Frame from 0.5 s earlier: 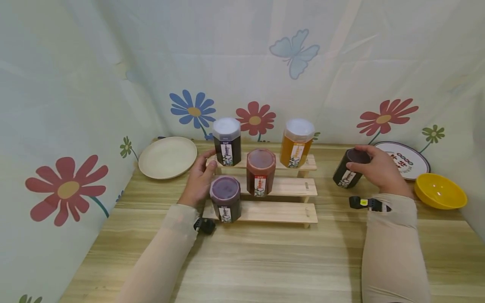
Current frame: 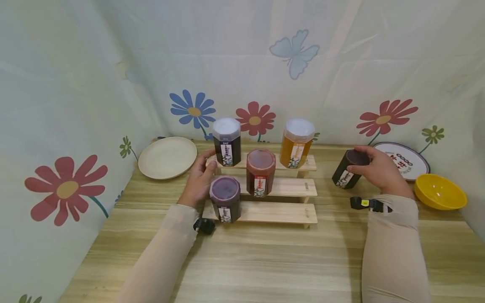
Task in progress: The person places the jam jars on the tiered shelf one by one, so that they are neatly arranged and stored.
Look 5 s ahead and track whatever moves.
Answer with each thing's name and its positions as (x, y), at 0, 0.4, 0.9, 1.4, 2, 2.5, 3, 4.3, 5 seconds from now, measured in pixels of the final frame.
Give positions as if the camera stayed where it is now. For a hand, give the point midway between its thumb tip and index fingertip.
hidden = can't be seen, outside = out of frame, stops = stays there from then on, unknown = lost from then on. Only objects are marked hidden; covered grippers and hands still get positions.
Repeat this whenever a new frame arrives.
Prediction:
dark jam jar with dark lid: (349, 169) (350, 171) (349, 174) (341, 187) (324, 198) (307, 201) (305, 202) (294, 202) (294, 202)
right hand: (344, 156) (343, 157) (339, 162) (331, 175) (312, 187) (296, 192) (299, 192) (291, 191) (291, 191)

